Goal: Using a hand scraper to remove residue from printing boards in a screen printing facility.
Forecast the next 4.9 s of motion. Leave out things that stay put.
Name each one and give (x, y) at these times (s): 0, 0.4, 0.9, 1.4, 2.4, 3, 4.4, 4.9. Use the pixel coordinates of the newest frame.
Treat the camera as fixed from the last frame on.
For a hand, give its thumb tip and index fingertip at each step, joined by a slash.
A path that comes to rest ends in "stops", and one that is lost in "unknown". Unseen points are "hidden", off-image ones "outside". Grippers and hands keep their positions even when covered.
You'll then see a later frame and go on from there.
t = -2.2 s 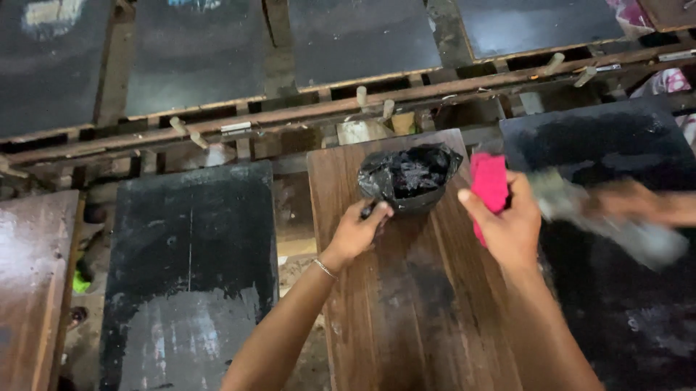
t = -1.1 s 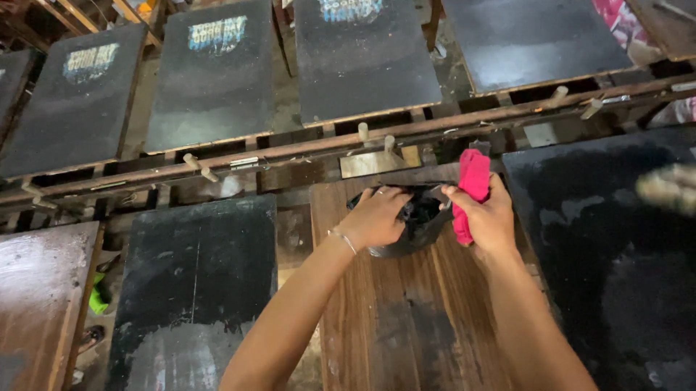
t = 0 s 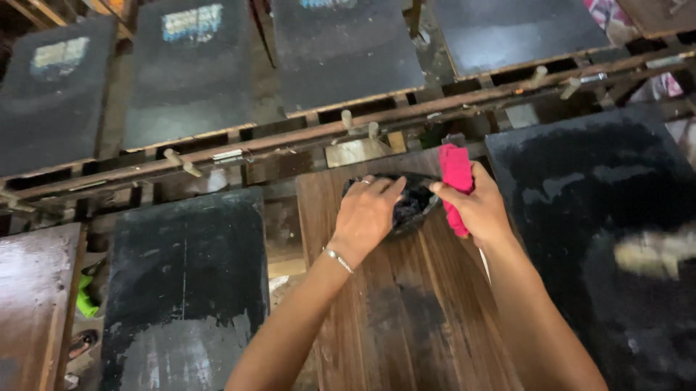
scraper with pink cloth-wrapped handle: (456, 177) (392, 201) (423, 163) (246, 198) (168, 277) outside outside (131, 313)
black plastic bag of scrapings: (405, 203) (378, 210) (388, 209) (261, 240) (162, 250) stops
left hand: (396, 201)/(403, 188) (360, 227)/(361, 211) (335, 240)/(340, 223) (181, 241)/(176, 235) (94, 318)/(102, 313) outside outside (137, 319)/(155, 328)
right hand: (435, 185)/(449, 180) (386, 226)/(405, 194) (401, 184)/(414, 159) (222, 212)/(234, 184) (145, 301)/(178, 276) outside outside (113, 337)/(133, 314)

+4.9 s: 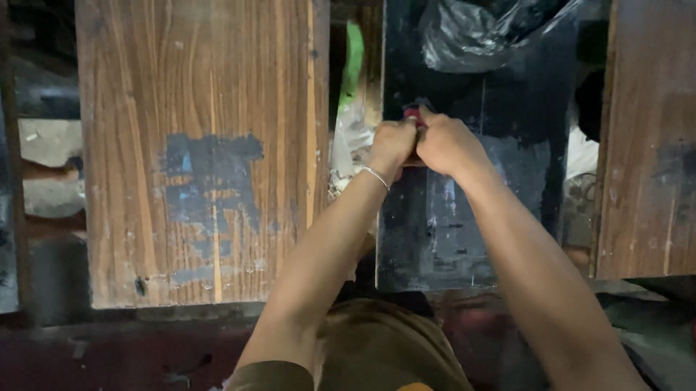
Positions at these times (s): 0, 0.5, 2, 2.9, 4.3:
scraper with pink cloth-wrapped handle: (413, 115) (434, 272) (456, 282) (447, 108) (474, 180)
left hand: (420, 124)/(417, 141) (437, 277)/(443, 292) (455, 283)/(444, 307) (449, 118)/(451, 135) (465, 189)/(475, 206)
right hand: (422, 137)/(421, 117) (445, 304)/(442, 265) (454, 318)/(462, 274) (457, 134)/(452, 119) (491, 203)/(476, 173)

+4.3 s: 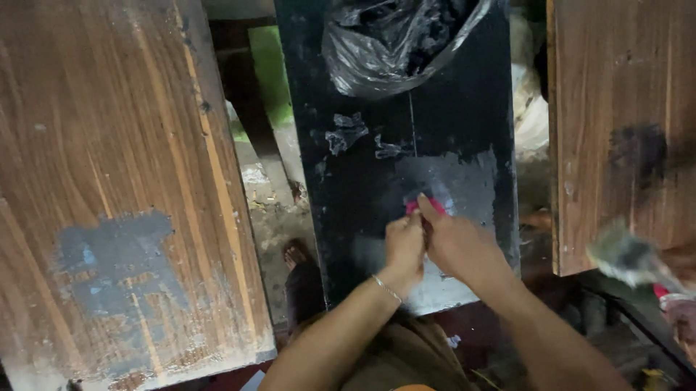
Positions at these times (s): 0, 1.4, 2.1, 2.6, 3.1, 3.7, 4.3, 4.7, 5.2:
scraper with pink cloth-wrapped handle: (422, 206) (453, 294) (424, 161) (447, 230) (443, 257) (469, 273) (466, 295) (458, 234) (467, 248)
left hand: (418, 211)/(429, 229) (445, 292)/(462, 299) (428, 160)/(437, 171) (444, 211)/(440, 203) (456, 278)/(451, 267) (465, 301)/(466, 305) (460, 292)/(475, 297) (451, 233)/(463, 250) (456, 240)/(469, 259)
right hand: (436, 239)/(419, 204) (454, 322)/(450, 280) (432, 197)/(427, 160) (476, 252)/(468, 231) (444, 264)/(447, 241) (465, 290)/(480, 247) (478, 335)/(471, 297) (469, 266)/(460, 231) (477, 272)/(464, 232)

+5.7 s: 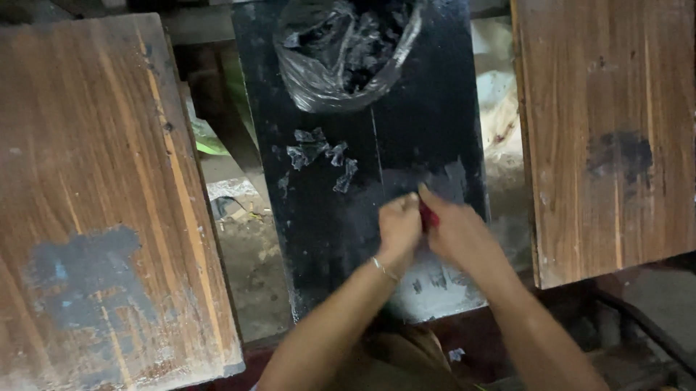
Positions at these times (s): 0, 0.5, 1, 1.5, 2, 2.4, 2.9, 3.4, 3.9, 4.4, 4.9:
scraper with pink cloth-wrapped handle: (426, 213) (443, 248) (471, 316) (451, 250) (427, 171) (493, 297) (467, 228) (444, 175) (493, 264) (454, 241) (436, 224)
left hand: (415, 198)/(426, 211) (388, 162)/(399, 165) (469, 321)/(480, 322) (446, 248)/(461, 261) (422, 149)/(428, 151) (445, 235)/(439, 248) (466, 230)/(476, 236) (428, 146)/(435, 147) (471, 276)/(468, 296) (454, 250)/(468, 248) (427, 220)/(444, 230)
right hand: (432, 230)/(422, 194) (441, 271)/(439, 228) (478, 350)/(473, 311) (462, 281)/(449, 240) (434, 197)/(427, 160) (501, 318)/(493, 278) (482, 262)/(466, 218) (451, 200)/(442, 158) (496, 286)/(494, 250) (467, 265)/(454, 219) (442, 248)/(428, 210)

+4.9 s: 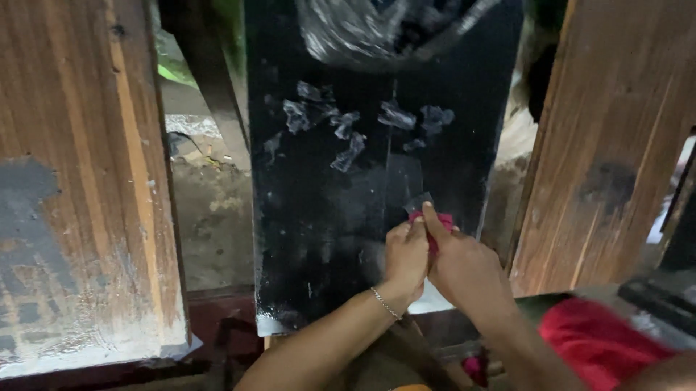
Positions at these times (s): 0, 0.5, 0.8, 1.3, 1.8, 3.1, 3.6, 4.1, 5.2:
scraper with pink cloth-wrapped handle: (430, 225) (442, 229) (436, 235) (421, 173) (424, 238) (407, 221) (385, 217) (449, 130) (427, 177)
clump of gray residue scrapings: (347, 122) (347, 122) (347, 122) (347, 122) (347, 122) (347, 122) (347, 122) (382, 118) (357, 131)
left hand: (420, 218)/(436, 233) (425, 218)/(442, 237) (415, 229)/(435, 245) (401, 162)/(416, 177) (406, 225)/(425, 237) (391, 218)/(401, 219) (360, 220)/(358, 226) (339, 129)/(326, 74) (362, 138)/(356, 112)
right hand: (432, 252)/(424, 208) (446, 256)/(431, 213) (437, 267)/(425, 222) (414, 204)/(407, 148) (421, 262)/(412, 216) (409, 256)/(396, 203) (394, 238)/(401, 187) (458, 148)/(439, 110) (433, 197)/(430, 155)

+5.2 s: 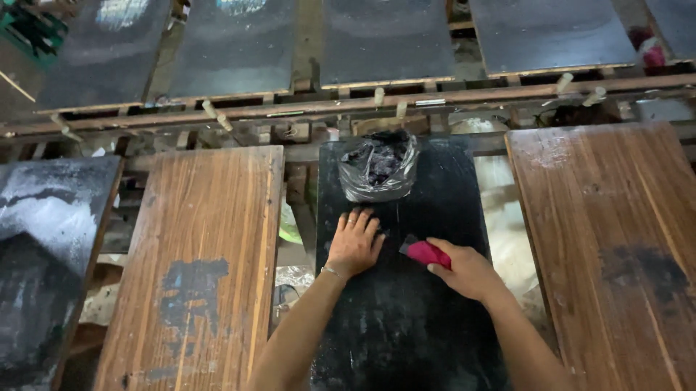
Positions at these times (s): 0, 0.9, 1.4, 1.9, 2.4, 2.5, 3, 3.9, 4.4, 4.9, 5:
scraper with pink cloth-wrapped handle: (425, 253) (424, 128) (434, 144) (432, 135) (438, 140) (437, 141) (444, 190) (423, 284) (462, 370) (465, 378) (466, 378)
black plastic bag of scrapings: (378, 166) (395, 177) (380, 168) (388, 173) (393, 177) (396, 176) (373, 199) stops
clump of gray residue scrapings: (378, 232) (390, 149) (401, 133) hidden hidden hidden hidden hidden hidden hidden hidden
left hand: (383, 237)/(378, 223) (390, 144)/(400, 150) (403, 135)/(400, 129) (401, 165)/(392, 159) (389, 147)/(394, 136) (387, 152)/(390, 144) (347, 146)/(362, 122) (384, 274)/(388, 273) (385, 338)/(390, 324) (405, 356)/(408, 342) (406, 356)/(408, 344)
right hand: (430, 265)/(425, 240) (411, 141)/(427, 136) (416, 152)/(431, 153) (410, 143)/(421, 136) (415, 151)/(425, 139) (417, 151)/(427, 142) (424, 201)/(440, 179) (420, 303)/(425, 267) (456, 390)/(466, 347) outside/(469, 356) outside/(469, 356)

